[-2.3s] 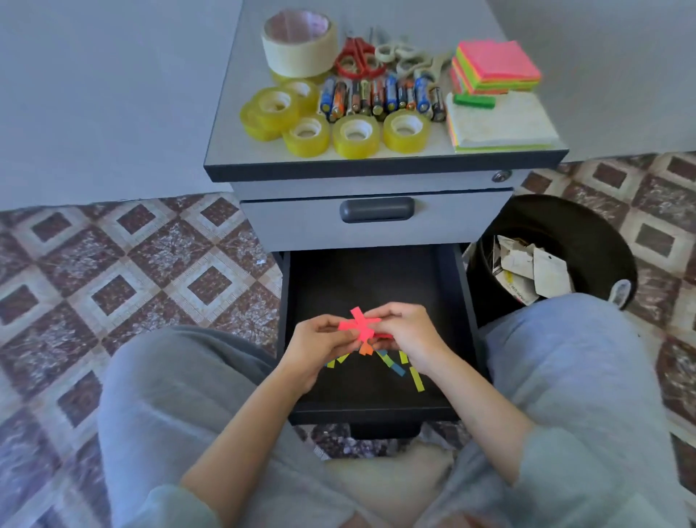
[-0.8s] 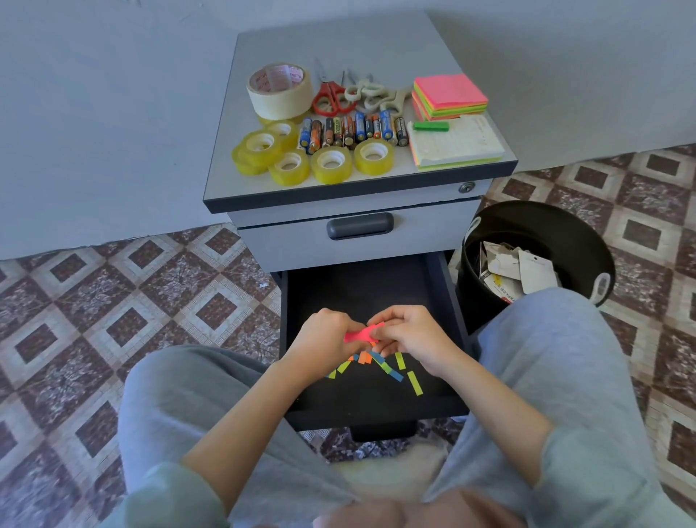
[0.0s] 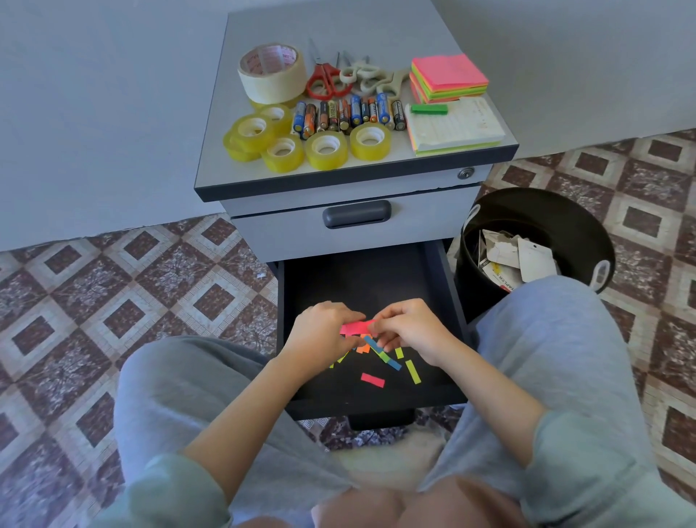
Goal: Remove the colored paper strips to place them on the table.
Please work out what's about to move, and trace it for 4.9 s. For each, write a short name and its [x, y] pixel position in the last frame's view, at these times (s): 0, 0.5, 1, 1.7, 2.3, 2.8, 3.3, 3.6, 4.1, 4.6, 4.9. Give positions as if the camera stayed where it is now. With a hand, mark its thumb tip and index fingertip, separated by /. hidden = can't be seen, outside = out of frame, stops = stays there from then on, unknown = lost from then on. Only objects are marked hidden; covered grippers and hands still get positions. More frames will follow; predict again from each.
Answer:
pink paper strips: [356, 328] [337, 344] [324, 347] [336, 335] [342, 332] [352, 339] [353, 323] [359, 320] [362, 312] [391, 248] [435, 181]
left hand: [366, 333]/[366, 316] [339, 336]/[337, 338] [327, 347]/[328, 342] [336, 335]/[338, 339] [339, 338]/[348, 300] [356, 336]/[345, 349] [345, 316]/[338, 329] [351, 312]/[346, 330] [366, 307]/[361, 310] [391, 244]/[391, 240] [392, 210]/[393, 172]
right hand: [368, 330]/[369, 329] [379, 363]/[380, 364] [361, 372]/[372, 369] [341, 331]/[337, 334] [340, 334]/[339, 323] [351, 345]/[348, 335] [361, 322]/[364, 311] [365, 325]/[369, 323] [361, 303]/[363, 303] [396, 245]/[394, 242] [442, 178]/[437, 176]

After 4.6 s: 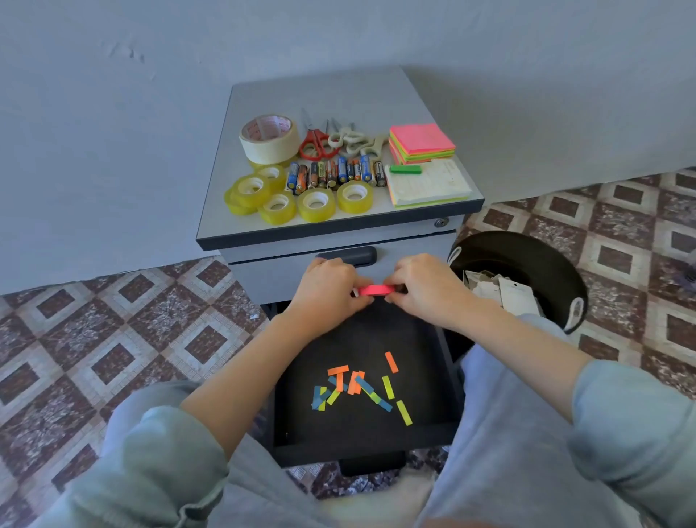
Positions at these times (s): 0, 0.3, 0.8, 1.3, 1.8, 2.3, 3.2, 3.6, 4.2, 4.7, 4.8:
pink paper strips: [376, 290] [412, 230] [418, 180] [408, 170] [406, 174] [409, 172] hidden hidden hidden hidden hidden
left hand: [375, 287]/[376, 283] [375, 256]/[375, 222] [373, 265]/[376, 234] [373, 275]/[375, 246] [374, 284]/[374, 258] [339, 369]/[334, 360] [316, 389]/[313, 395] [312, 399]/[310, 396] [315, 392]/[318, 393] [326, 402]/[323, 398] [326, 400]/[325, 396]
right hand: [380, 287]/[379, 284] [417, 228]/[415, 226] [444, 175]/[450, 186] [435, 160]/[437, 159] [423, 173]/[427, 172] [372, 338]/[379, 337] [397, 403]/[404, 399] [385, 382]/[389, 377] [387, 384]/[395, 380] stops

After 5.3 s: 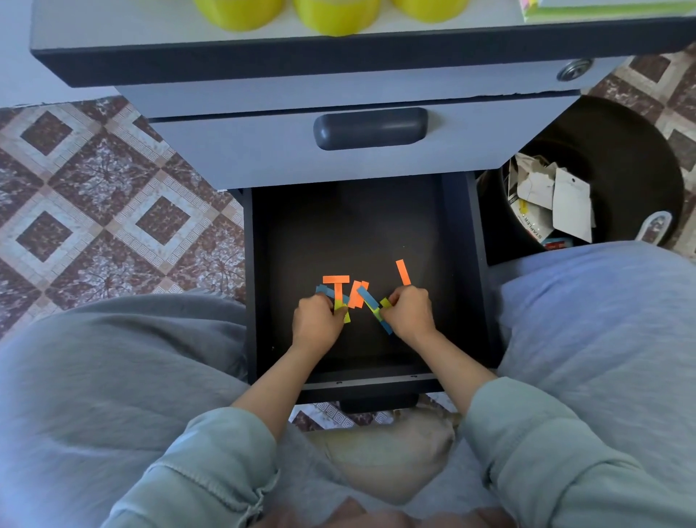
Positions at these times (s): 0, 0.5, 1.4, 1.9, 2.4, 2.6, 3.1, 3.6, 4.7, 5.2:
yellow paper strips: [343, 312] [346, 307] [354, 298] [363, 307] [342, 295] [329, 289] [362, 301] [352, 296] [356, 307] [357, 281]
left hand: [342, 307]/[332, 311] [338, 309]/[335, 306] [350, 301]/[348, 298] [363, 310]/[362, 305] [343, 295]/[338, 289] [333, 288]/[331, 285] [357, 301]/[354, 296] [349, 293]/[344, 284] [356, 304]/[350, 297] [357, 277]/[358, 275]
right hand: [383, 306]/[390, 301] [382, 308]/[384, 301] [384, 301]/[374, 297] [378, 284]/[377, 282] [384, 289]/[386, 284] [380, 297]/[382, 273] [368, 308]/[364, 298] [362, 306]/[356, 296] [388, 312]/[392, 306] [376, 285]/[370, 288]

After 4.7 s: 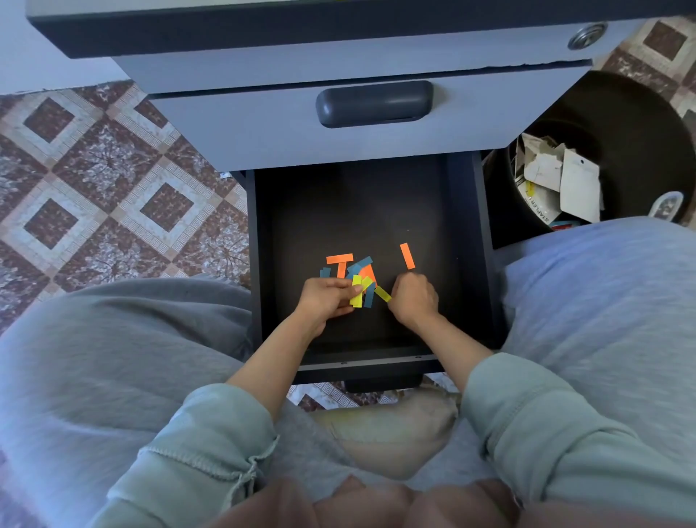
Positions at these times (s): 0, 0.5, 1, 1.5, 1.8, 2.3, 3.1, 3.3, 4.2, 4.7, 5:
yellow paper strips: [360, 290] [361, 260] [362, 229] [384, 233] [392, 241] [386, 252] [394, 252] [401, 249] outside outside outside
left hand: [360, 287]/[353, 281] [360, 258]/[362, 257] [368, 230]/[364, 242] [372, 193]/[391, 128] [403, 235]/[412, 208] [398, 243]/[381, 239] [408, 243]/[393, 239] [418, 236]/[387, 245] [402, 113]/[389, 81] [396, 120]/[390, 92] [399, 125]/[392, 99]
right hand: [392, 296]/[396, 290] [380, 267]/[374, 270] [365, 247]/[355, 248] [387, 241]/[380, 249] [397, 246]/[393, 260] [386, 257]/[380, 248] [400, 258]/[404, 236] [401, 242]/[395, 224] outside outside outside

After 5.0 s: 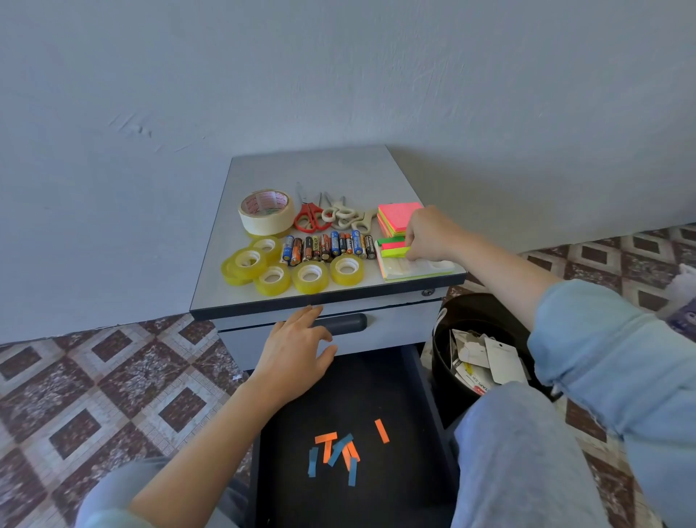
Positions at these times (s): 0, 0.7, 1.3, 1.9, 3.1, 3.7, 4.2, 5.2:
orange paper strips: [347, 452] [347, 452] [347, 452] [331, 436] [332, 445] [356, 440] [336, 431] [347, 437]
left hand: [339, 337]/[337, 325] [317, 433]/[320, 434] [316, 434]/[316, 430] [326, 435]/[321, 427] [325, 444]/[325, 442] [330, 444]/[328, 442] [329, 432]/[330, 431] [347, 437]/[345, 437]
right hand: [414, 254]/[416, 251] [373, 412]/[377, 415] [381, 428]/[388, 418] [373, 445]/[375, 439] [356, 455]/[353, 450] [357, 444]/[360, 436] [351, 430]/[342, 426] [348, 430]/[343, 430]

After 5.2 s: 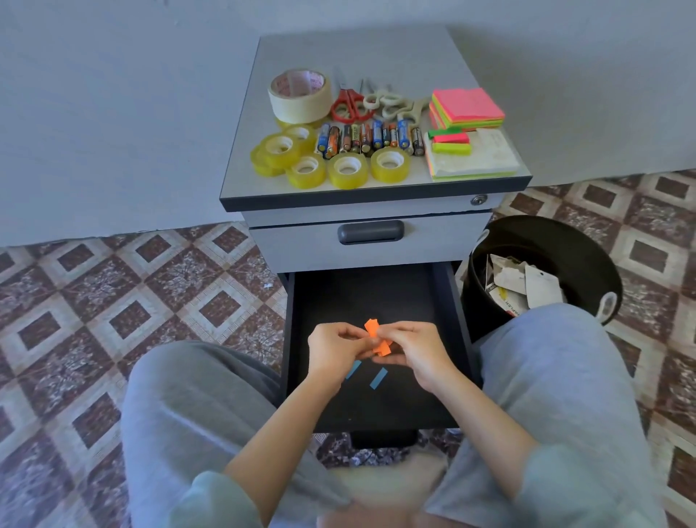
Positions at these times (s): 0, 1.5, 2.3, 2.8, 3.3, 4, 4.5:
orange paper strips: [376, 337] [379, 336] [380, 325] [392, 282] [445, 196] [453, 155] [453, 154]
left hand: [377, 337]/[374, 337] [377, 332]/[375, 331] [377, 312]/[375, 319] [397, 274]/[396, 273] [387, 243]/[385, 209] [366, 243]/[372, 223] [365, 242]/[371, 227]
right hand: [377, 332]/[372, 331] [376, 333]/[380, 337] [390, 324]/[390, 303] [395, 281]/[394, 281] [457, 200]/[459, 212] [479, 159]/[480, 160] [479, 153]/[478, 155]

